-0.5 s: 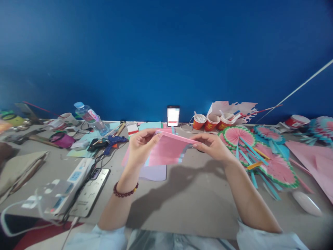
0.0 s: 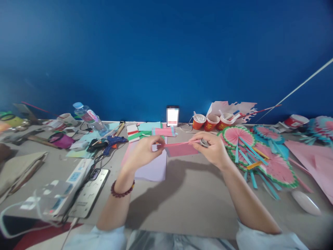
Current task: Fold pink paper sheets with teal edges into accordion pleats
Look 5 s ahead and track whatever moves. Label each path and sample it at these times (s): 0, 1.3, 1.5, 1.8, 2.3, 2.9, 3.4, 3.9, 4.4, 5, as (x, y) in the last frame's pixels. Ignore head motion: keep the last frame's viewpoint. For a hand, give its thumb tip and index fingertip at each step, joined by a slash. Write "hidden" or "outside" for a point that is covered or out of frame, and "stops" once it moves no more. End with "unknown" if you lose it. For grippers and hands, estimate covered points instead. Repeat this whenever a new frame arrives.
pink paper sheet with teal edges: (181, 148) (183, 151) (183, 151) (185, 151) (184, 152) (187, 158) (185, 155) (186, 155) (188, 156) (188, 159)
left hand: (164, 147)/(166, 147) (181, 150)/(182, 154) (182, 151)/(182, 154) (183, 152)/(183, 154) (182, 151)/(181, 153) (184, 151)/(182, 154) (184, 153)/(183, 155) (184, 153)/(182, 156) (184, 152)/(183, 155) (184, 151)/(183, 153)
right hand: (190, 143)/(190, 143) (188, 152)/(184, 154) (188, 153)/(184, 154) (190, 153)/(184, 155) (189, 152)/(186, 153) (191, 151)/(186, 152) (192, 152)/(187, 155) (191, 155)/(186, 154) (190, 153)/(187, 155) (191, 151)/(189, 148)

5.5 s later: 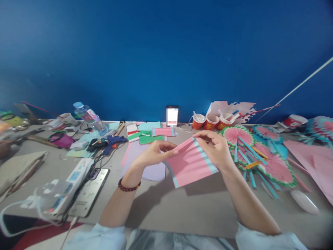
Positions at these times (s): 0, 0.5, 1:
pink paper sheet with teal edges: (189, 162) (185, 153) (183, 151)
left hand: (179, 150)/(181, 151) (169, 144)/(169, 140) (168, 140)/(166, 136)

